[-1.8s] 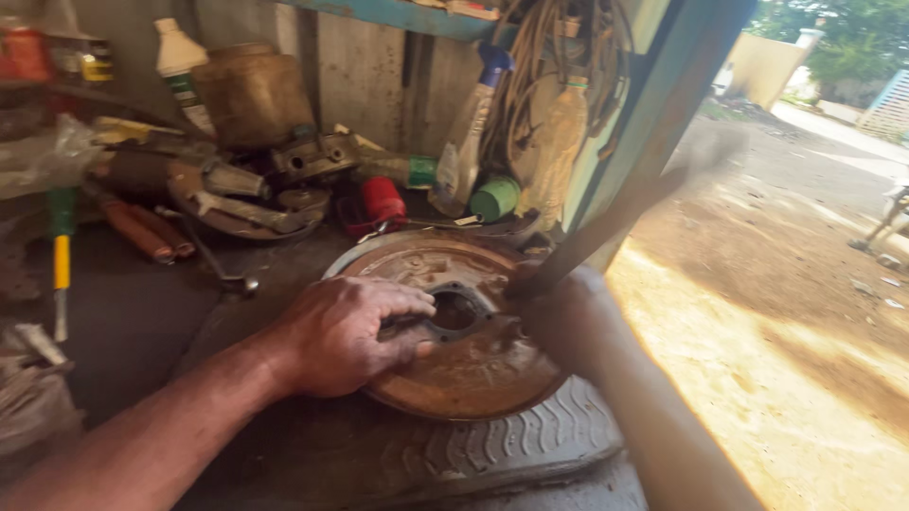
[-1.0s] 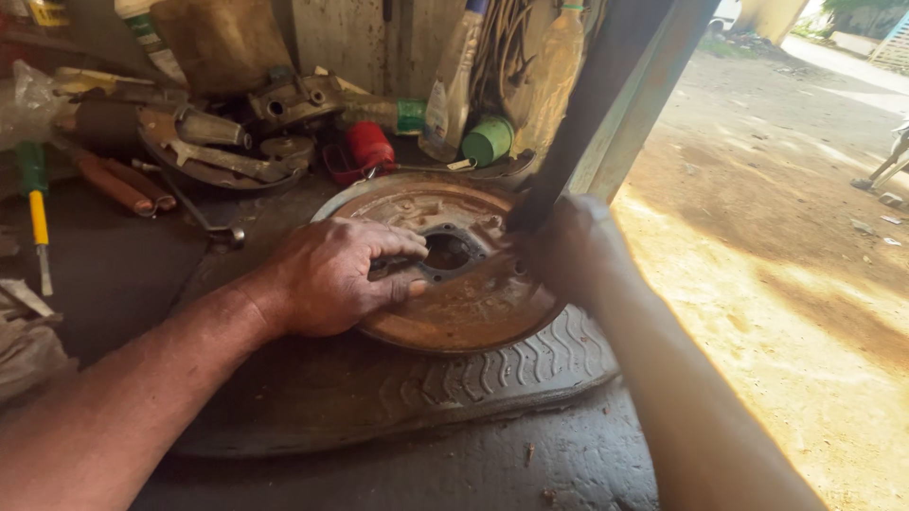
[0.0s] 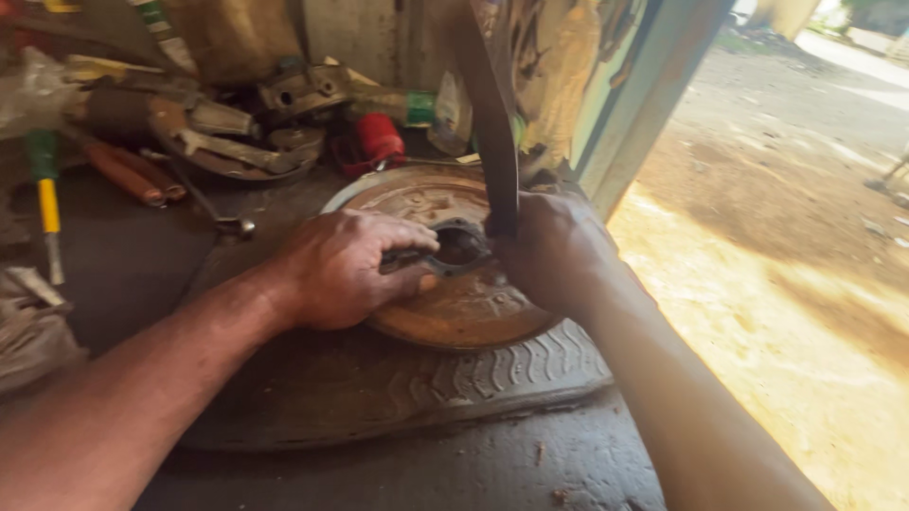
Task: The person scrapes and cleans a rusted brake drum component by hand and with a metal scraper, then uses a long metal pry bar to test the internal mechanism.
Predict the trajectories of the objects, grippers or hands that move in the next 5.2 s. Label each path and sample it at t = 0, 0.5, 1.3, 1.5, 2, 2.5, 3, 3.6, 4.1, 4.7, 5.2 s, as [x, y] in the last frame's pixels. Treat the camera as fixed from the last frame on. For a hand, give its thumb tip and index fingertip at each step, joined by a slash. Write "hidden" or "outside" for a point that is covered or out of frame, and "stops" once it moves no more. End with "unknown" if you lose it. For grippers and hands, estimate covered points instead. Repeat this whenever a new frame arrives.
long flat metal scraper blade: [493, 128] [519, 120] [560, 120] [589, 130] [490, 133] [545, 114] [685, 106] [624, 124] [523, 185] [676, 127] [642, 100]
right hand: [502, 238]/[509, 238] [493, 235]/[506, 241] [512, 228]/[520, 220] [540, 228]/[536, 232] [505, 230]/[505, 229] [489, 249]/[491, 237] [553, 219]/[552, 232] [520, 251]/[523, 242] [520, 251]/[530, 242] [526, 252]/[520, 232] [496, 254]/[500, 246]

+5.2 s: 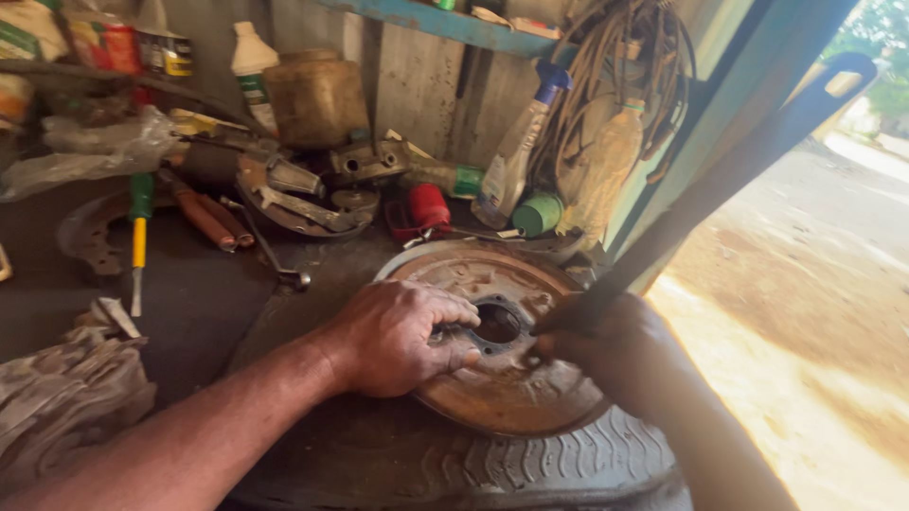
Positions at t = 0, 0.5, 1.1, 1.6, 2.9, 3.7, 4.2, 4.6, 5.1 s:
long flat metal scraper blade: [689, 210] [695, 254] [701, 226] [696, 241] [669, 214] [737, 230] [763, 377] [623, 367] [636, 340]
left hand: [469, 357]/[469, 322] [470, 357]/[469, 321] [467, 353]/[466, 318] [463, 303]/[462, 291] [455, 293]/[456, 286] [454, 290]/[452, 283] [452, 283]/[448, 278] stops
right hand: [540, 339]/[543, 330] [542, 346]/[539, 340] [537, 353]/[539, 342] [537, 347]/[538, 338] [554, 308]/[560, 304] [595, 276]/[599, 274] [645, 324]/[627, 285] [653, 309]/[632, 287] [625, 302]/[639, 255]

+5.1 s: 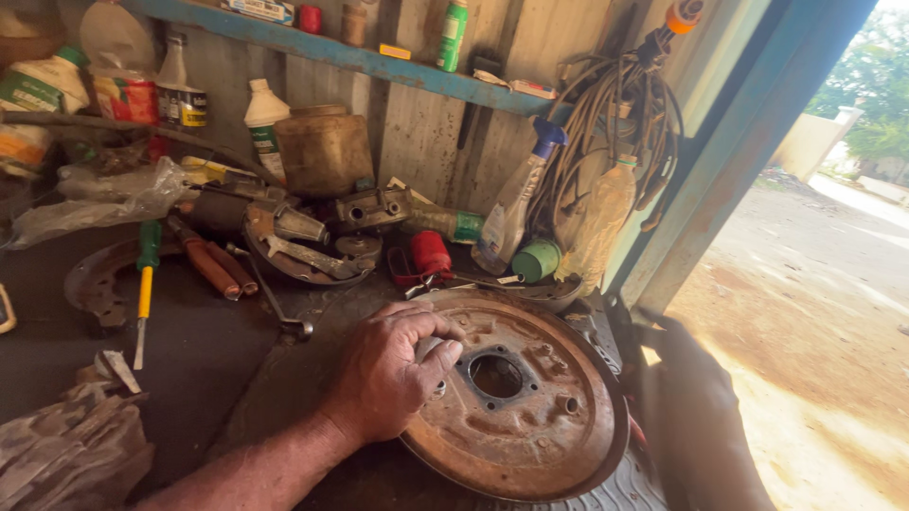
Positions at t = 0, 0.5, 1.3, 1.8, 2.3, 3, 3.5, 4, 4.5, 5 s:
long flat metal scraper blade: [642, 405] [685, 422] [770, 458] [770, 459] [768, 442] [768, 442] [795, 450] [794, 498] [796, 484] [794, 496]
right hand: [629, 365]/[642, 317] [645, 387]/[617, 347] [614, 401]/[585, 372] [582, 364]/[593, 361] [594, 372]/[599, 366] [597, 371]/[598, 362] [598, 390]/[611, 387] [617, 396]/[606, 397] [617, 390]/[616, 388] [630, 403]/[619, 401]

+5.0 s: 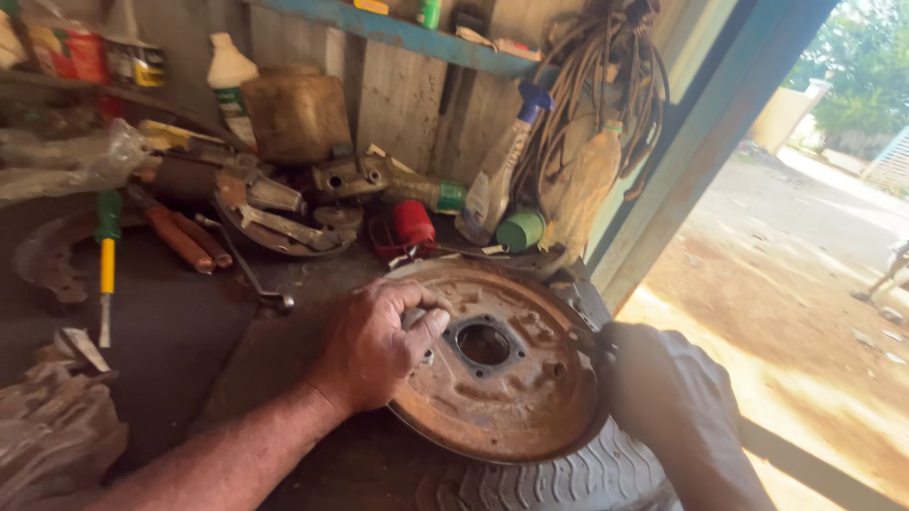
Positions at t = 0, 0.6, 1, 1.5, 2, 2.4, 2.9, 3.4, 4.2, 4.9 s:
long flat metal scraper blade: [760, 441] [772, 437] [762, 434] [758, 435] [721, 440] [747, 434] [736, 438] [734, 421] [712, 412] [702, 357]
rusty round brake backing plate: [484, 353] [485, 352] [485, 354] [482, 353] [466, 362] [476, 347] [461, 335] [457, 336] stops
left hand: [441, 315]/[440, 312] [441, 315]/[437, 312] [444, 316]/[443, 310] [439, 317]/[436, 314] [467, 377]/[436, 313] [548, 484]/[501, 350] [455, 418]/[470, 355] [509, 467]/[500, 351] [511, 465]/[488, 348] [506, 467]/[475, 361]
right hand: [609, 363]/[599, 361] [612, 362]/[597, 357] [591, 365]/[580, 354] [592, 366]/[588, 354] [564, 358]/[565, 352] [584, 369]/[582, 358] [594, 341]/[586, 321] [579, 362]/[567, 355] [557, 338]/[558, 335] [558, 338]/[545, 323]

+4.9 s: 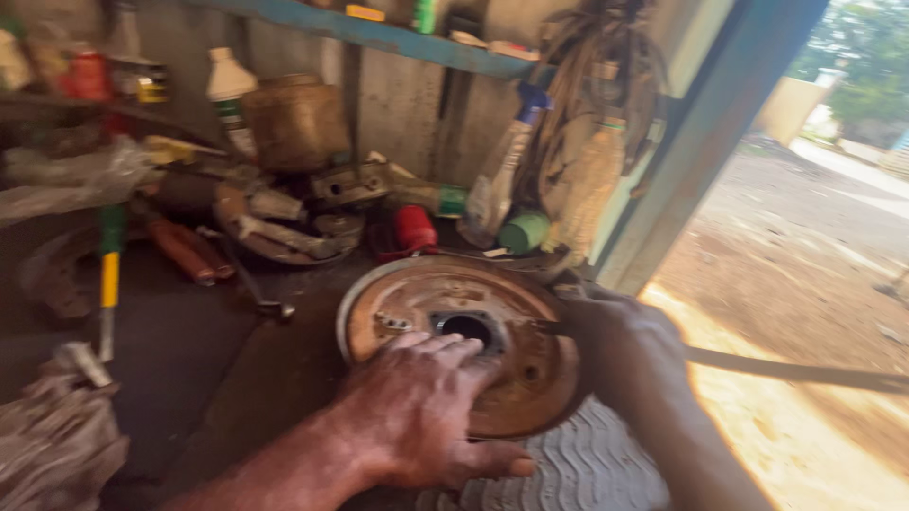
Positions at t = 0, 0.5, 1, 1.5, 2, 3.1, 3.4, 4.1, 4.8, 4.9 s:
long flat metal scraper blade: [724, 361] [709, 379] [721, 370] [724, 380] [737, 380] [738, 399] [742, 411] [742, 452] [744, 425] [733, 423]
left hand: [521, 477]/[487, 366] [524, 477]/[492, 364] [531, 478]/[523, 351] [526, 478]/[490, 363] [532, 477]/[501, 365] [525, 478]/[501, 362] [527, 480]/[507, 363] [531, 481]/[524, 349] [522, 479]/[513, 359] [534, 479]/[514, 354]
right hand: [572, 342]/[559, 326] [570, 343]/[554, 326] [573, 350]/[539, 325] [569, 345]/[548, 332] [593, 338]/[574, 330] [583, 351]/[560, 323] [579, 359]/[562, 343] [579, 367]/[558, 358] [587, 349]/[568, 334] [585, 362]/[561, 349]

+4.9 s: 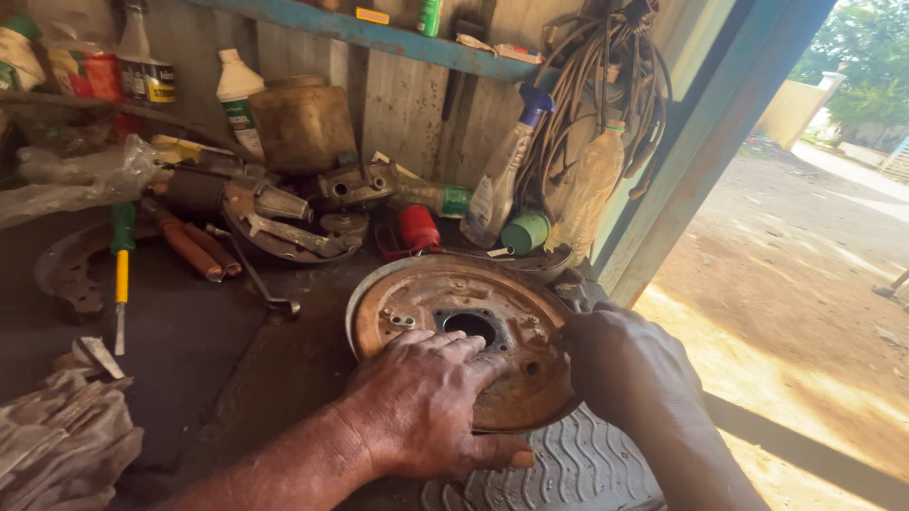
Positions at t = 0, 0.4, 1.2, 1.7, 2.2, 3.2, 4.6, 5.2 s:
right hand: [584, 359]/[560, 346] [584, 361]/[558, 344] [578, 347]/[562, 335] [577, 359]/[560, 339] [573, 341]/[568, 332] [572, 344]/[568, 344] [567, 355]/[559, 352] [576, 350]/[572, 346]

